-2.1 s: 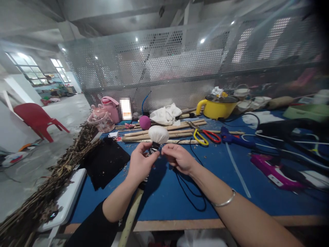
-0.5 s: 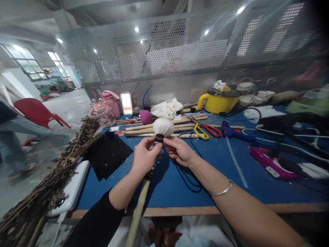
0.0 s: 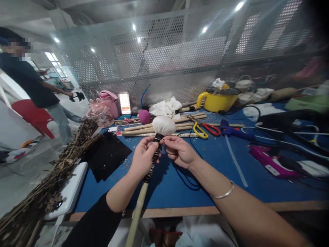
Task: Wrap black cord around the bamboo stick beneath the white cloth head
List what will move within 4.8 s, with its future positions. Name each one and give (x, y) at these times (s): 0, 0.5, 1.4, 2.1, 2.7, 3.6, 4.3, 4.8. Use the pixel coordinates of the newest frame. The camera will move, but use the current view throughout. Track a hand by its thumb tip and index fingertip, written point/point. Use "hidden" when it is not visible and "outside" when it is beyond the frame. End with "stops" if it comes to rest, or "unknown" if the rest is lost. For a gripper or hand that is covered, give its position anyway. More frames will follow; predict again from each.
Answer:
black cord: (185, 175) (185, 175) (184, 172) (184, 171) (183, 172) (188, 171) (180, 170) (180, 171)

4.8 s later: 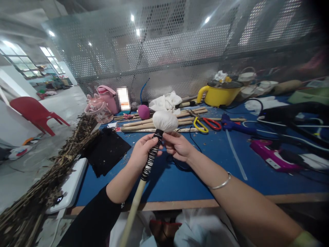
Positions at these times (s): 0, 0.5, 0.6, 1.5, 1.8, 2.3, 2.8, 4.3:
black cord: (180, 165) (182, 165) (195, 145) (194, 142) (192, 139) (190, 126) (162, 135) (162, 139)
left hand: (160, 138)/(160, 138) (164, 143)/(156, 137) (161, 140)/(154, 135) (162, 141)/(159, 138) (158, 136)/(156, 136) (155, 134)/(158, 136) (153, 134)/(153, 136) (160, 139)/(154, 135)

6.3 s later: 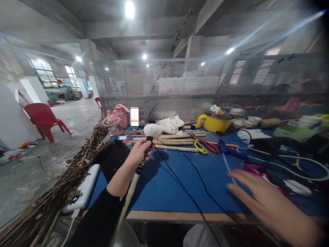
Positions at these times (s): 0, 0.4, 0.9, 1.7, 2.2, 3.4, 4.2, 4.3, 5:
bamboo stick with white cloth head: (136, 177) (148, 183) (150, 175) (146, 174) (143, 176) (157, 179) (157, 178) (156, 179) (157, 182)
black cord: (184, 187) (192, 194) (190, 189) (182, 191) (174, 189) (180, 190) (178, 188) (178, 189) (180, 193)
left hand: (152, 142)/(151, 143) (166, 150)/(163, 146) (167, 147)/(163, 145) (157, 143)/(154, 146) (160, 145)/(157, 145) (168, 150)/(166, 151) (167, 150)/(164, 149) (167, 150)/(164, 149) (167, 152)/(167, 153)
right hand: (223, 179)/(219, 169) (164, 148)/(165, 152) (168, 159)/(169, 161) (201, 176)/(200, 181) (199, 235)/(194, 225) (172, 149)/(171, 153) (171, 149)/(170, 153) (171, 150)/(170, 154) (170, 153)/(170, 156)

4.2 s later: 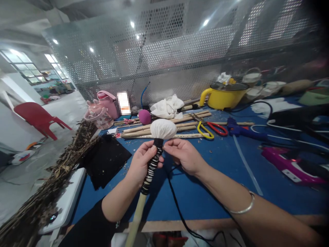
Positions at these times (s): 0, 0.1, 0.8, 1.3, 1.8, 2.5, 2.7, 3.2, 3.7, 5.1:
bamboo stick with white cloth head: (146, 187) (145, 189) (148, 191) (146, 197) (146, 198) (145, 198) (146, 198) (145, 199) (150, 208) (149, 190)
black cord: (175, 199) (175, 201) (177, 206) (178, 209) (176, 209) (175, 209) (175, 209) (176, 210) (179, 213) (187, 198)
left hand: (158, 147)/(156, 144) (158, 147)/(156, 144) (159, 148)/(160, 149) (158, 156)/(160, 157) (156, 155)/(160, 156) (156, 154)/(159, 156) (157, 154)/(159, 157) (154, 153)/(158, 156) (177, 176)/(173, 179) (166, 150)/(161, 149)
right hand: (164, 146)/(164, 149) (164, 146)/(164, 150) (162, 150)/(164, 153) (161, 155)/(162, 162) (162, 155)/(162, 162) (161, 154)/(161, 159) (162, 155)/(161, 161) (161, 155)/(160, 160) (166, 161)/(166, 158) (169, 147)/(168, 151)

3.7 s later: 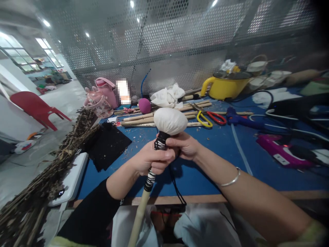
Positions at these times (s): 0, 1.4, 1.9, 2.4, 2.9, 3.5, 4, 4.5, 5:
bamboo stick with white cloth head: (150, 183) (148, 168) (149, 168) (149, 171) (146, 169) (145, 168) (146, 168) (148, 170) (148, 171)
black cord: (176, 187) (183, 175) (184, 172) (181, 178) (181, 177) (182, 175) (182, 172) (183, 175) (183, 178)
left hand: (176, 155)/(171, 159) (166, 133)/(160, 133) (164, 134)/(164, 133) (158, 129)/(164, 137) (163, 136)/(157, 131) (162, 135)/(154, 130) (162, 135)/(154, 130) (164, 134)/(158, 131) (166, 140)/(159, 133)
right hand: (165, 143)/(165, 141) (168, 130)/(168, 135) (167, 130)/(169, 134) (166, 132)/(166, 136) (164, 130)/(165, 133) (165, 131)/(163, 132) (165, 129)/(164, 132) (165, 129)/(164, 131) (160, 133)/(162, 136)

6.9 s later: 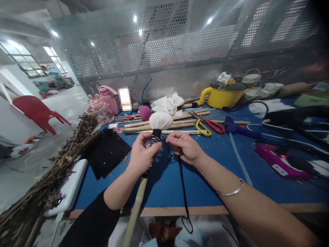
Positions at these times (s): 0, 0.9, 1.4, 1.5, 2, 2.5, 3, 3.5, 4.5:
black cord: (184, 187) (181, 190) (183, 188) (182, 188) (183, 191) (183, 188) (182, 188) (181, 189) (179, 180)
left hand: (162, 143)/(154, 137) (162, 141)/(160, 140) (161, 142)/(153, 138) (161, 142)/(153, 138) (162, 142)/(164, 146) (162, 142)/(155, 138) (163, 142)/(162, 142) (166, 148)/(160, 142) (161, 141)/(157, 132)

